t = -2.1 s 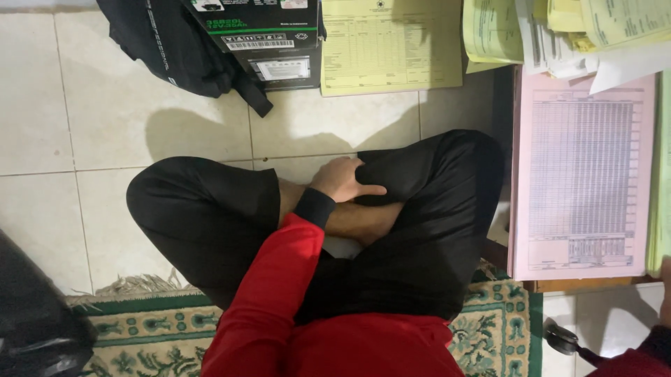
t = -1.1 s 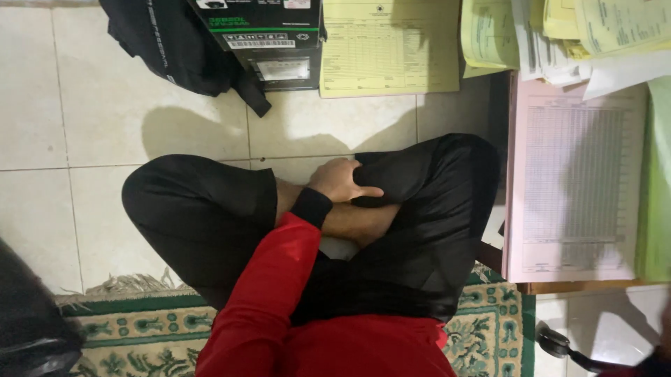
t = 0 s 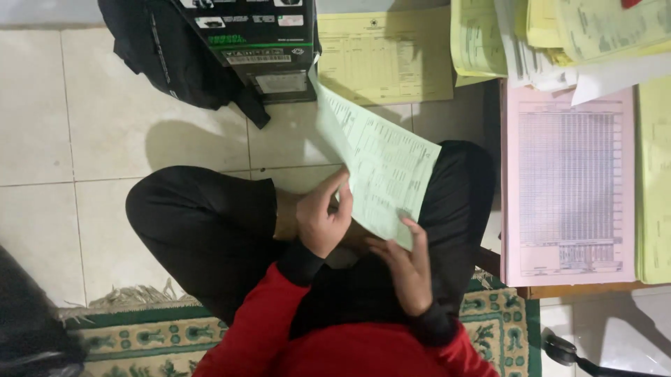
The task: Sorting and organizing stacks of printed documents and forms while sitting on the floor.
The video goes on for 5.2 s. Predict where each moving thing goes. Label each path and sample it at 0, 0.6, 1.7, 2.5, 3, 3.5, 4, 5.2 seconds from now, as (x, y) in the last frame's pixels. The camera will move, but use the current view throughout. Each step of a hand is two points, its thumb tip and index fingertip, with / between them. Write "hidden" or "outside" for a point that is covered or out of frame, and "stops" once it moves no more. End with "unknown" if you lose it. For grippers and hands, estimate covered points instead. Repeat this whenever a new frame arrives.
light green printed form: (380, 162) (390, 149) (387, 83) (384, 58) (387, 48) (383, 38) (375, 42) (375, 42)
left hand: (344, 184)/(339, 173) (336, 176)/(319, 157) (368, 128)/(350, 123) (360, 115)/(359, 118) (369, 136)/(360, 109) (372, 122)/(341, 106) (331, 90)/(333, 101) (378, 197)/(383, 167)
right hand: (395, 240)/(404, 223) (423, 202)/(437, 180) (392, 156)/(391, 139) (430, 107)/(438, 109) (430, 90)/(443, 94) (465, 79)/(456, 88) (476, 80)/(460, 90) (614, 276)/(653, 250)

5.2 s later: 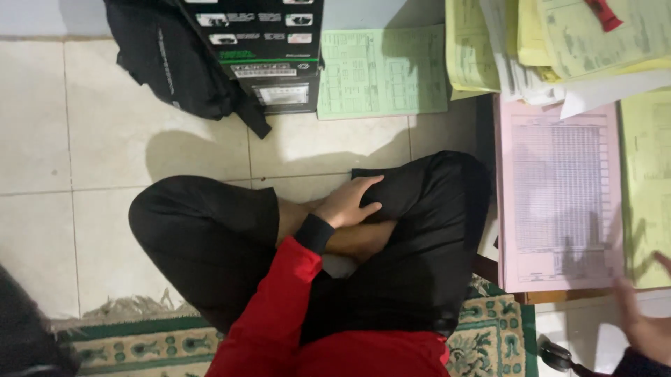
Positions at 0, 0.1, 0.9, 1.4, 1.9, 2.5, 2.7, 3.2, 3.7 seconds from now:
pink sheet with grid table: (562, 194) (562, 194) (560, 189) (442, 210) (382, 183) (393, 120) (390, 117) (387, 101) (385, 88)
left hand: (380, 204)/(384, 175) (379, 204)/(382, 175) (379, 200)/(377, 176) (419, 195)/(423, 170) (339, 181)/(340, 170) (367, 130)/(372, 131) (374, 134)/(373, 135) (366, 130)/(353, 126) (351, 132)/(351, 132)
right hand: (607, 279)/(642, 254) (587, 282)/(616, 254) (558, 262)/(562, 249) (460, 289)/(455, 273) (393, 312)/(384, 294) (391, 184)/(415, 162) (408, 145)/(426, 135) (414, 118)/(433, 116) (420, 106)/(430, 110)

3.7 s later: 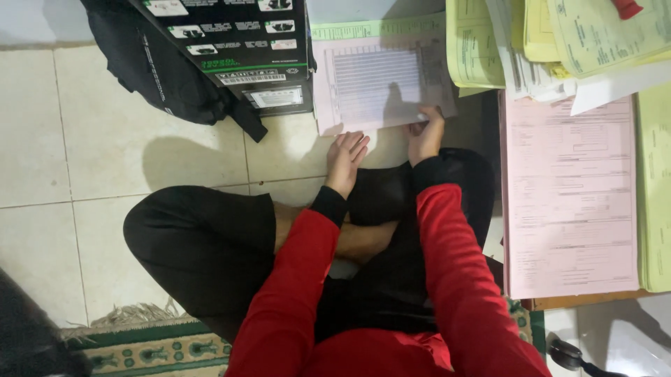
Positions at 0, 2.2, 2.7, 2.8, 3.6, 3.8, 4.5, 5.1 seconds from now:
pink sheet with grid table: (383, 84) (381, 69) stops
yellow printed form: (654, 191) (654, 191) (654, 191) (654, 191) (525, 204) (444, 195) (392, 108) (397, 83)
left hand: (349, 133)/(349, 132) (363, 149)/(357, 125) (364, 150)/(361, 128) (364, 149)/(361, 128) (446, 240)/(443, 204) (355, 196)/(354, 173) (304, 125)/(292, 92) (365, 144)/(353, 127)

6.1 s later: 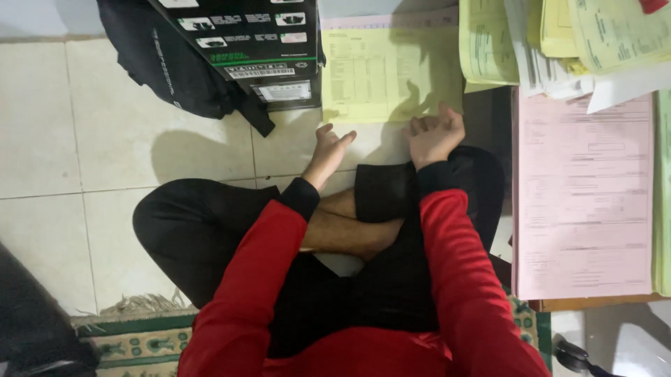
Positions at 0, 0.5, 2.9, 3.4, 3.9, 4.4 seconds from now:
yellow printed form: (391, 75) (391, 62) (387, 74) stops
left hand: (355, 132)/(325, 126) (359, 127)/(333, 118) (378, 168)/(376, 161) (378, 169)/(378, 160) (510, 265)/(534, 233) (527, 272)/(546, 227)
right hand: (448, 109)/(446, 104) (444, 104)/(443, 100) (568, 278)/(566, 253) (537, 283)/(555, 248) (526, 281)/(551, 243) (539, 274)/(557, 243)

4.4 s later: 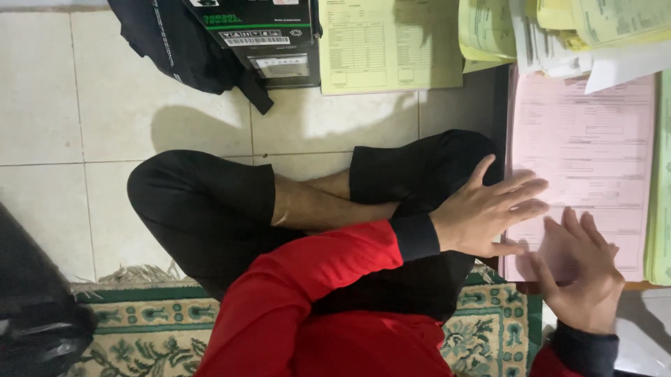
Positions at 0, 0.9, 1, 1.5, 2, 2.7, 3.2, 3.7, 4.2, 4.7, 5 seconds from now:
pink printed form: (580, 176) (524, 185) (508, 168) (407, 157) (372, 94) (398, 61) (394, 43) (392, 39) (390, 53) stops
left hand: (524, 252)/(545, 207) (470, 187)/(481, 194) (445, 176)/(458, 185) (357, 177)/(352, 183) (302, 84)/(309, 68) (362, 97)/(338, 84) (355, 101)/(340, 109) (349, 86)/(351, 85) (346, 93)/(349, 93) (420, 136)/(423, 123) (467, 184)/(477, 178)
right hand: (534, 253)/(555, 221) (515, 280)/(536, 231) (511, 262)/(526, 231) (448, 203)/(466, 167) (421, 94)/(421, 91) (428, 89)/(430, 98) (424, 68)/(418, 90) (428, 69)/(420, 83) (381, 156)/(397, 118) outside outside

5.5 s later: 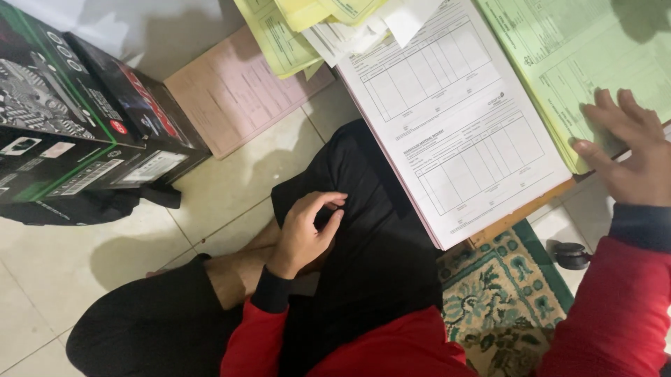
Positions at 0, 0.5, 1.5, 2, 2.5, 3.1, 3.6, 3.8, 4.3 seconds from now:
light green printed form: (587, 63) (581, 61) (526, 71) (399, 165) (285, 211) (258, 265) (299, 106) (295, 85) (285, 91)
left hand: (339, 210)/(345, 199) (443, 221)/(430, 157) (427, 215)/(405, 175) (278, 234)/(282, 217) (192, 279)/(206, 253) (106, 333)/(107, 302) (148, 214)/(134, 209) (232, 197)/(216, 190) (237, 185)/(216, 170)
right hand: (575, 142)/(587, 105) (573, 142)/(584, 106) (532, 183)/(537, 163) (359, 286)/(359, 282) (321, 268)/(313, 244) (230, 229)/(225, 234) (319, 110)/(326, 100) (327, 97)/(334, 89) (285, 103)/(303, 107)

